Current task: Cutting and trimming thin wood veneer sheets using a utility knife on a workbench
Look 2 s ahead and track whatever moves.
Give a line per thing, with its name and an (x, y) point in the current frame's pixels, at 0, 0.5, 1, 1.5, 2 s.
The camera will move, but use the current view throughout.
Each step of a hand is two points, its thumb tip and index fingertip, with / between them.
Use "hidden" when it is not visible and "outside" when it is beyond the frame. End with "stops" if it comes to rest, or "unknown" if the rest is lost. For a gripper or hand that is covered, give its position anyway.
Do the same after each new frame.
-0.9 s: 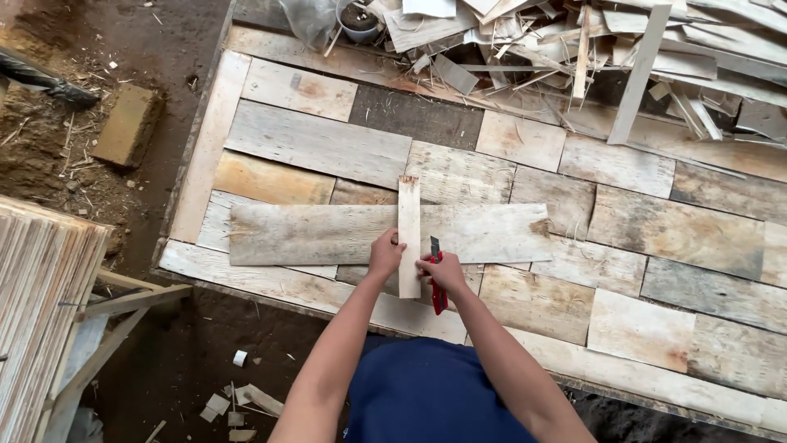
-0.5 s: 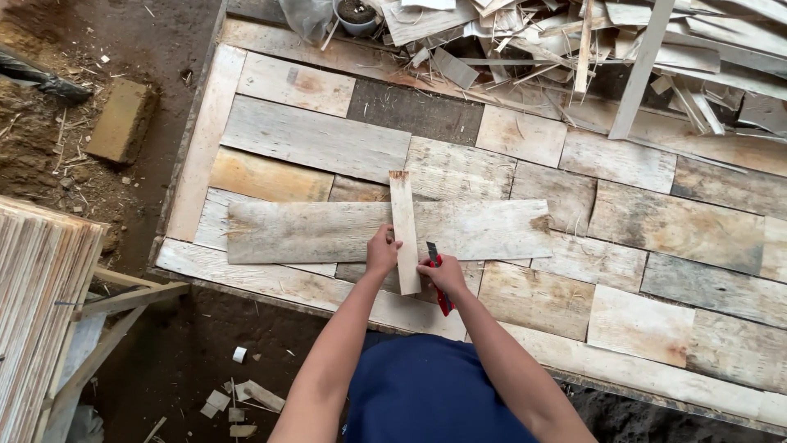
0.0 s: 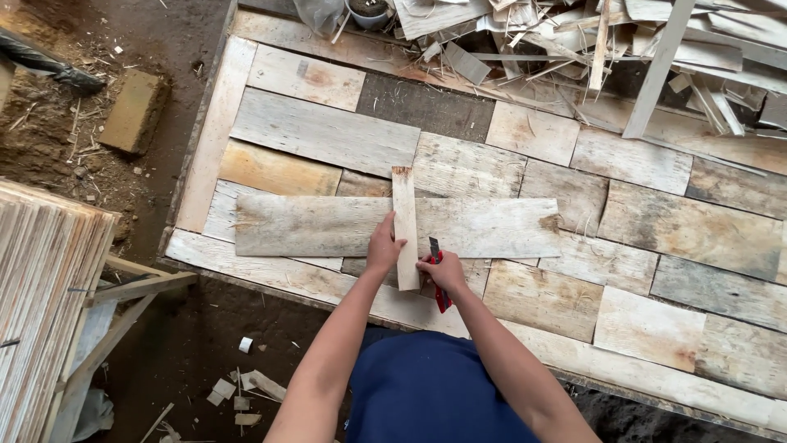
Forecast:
left hand: (404, 239)/(393, 211) (410, 241)/(399, 210) (412, 240)/(408, 208) stops

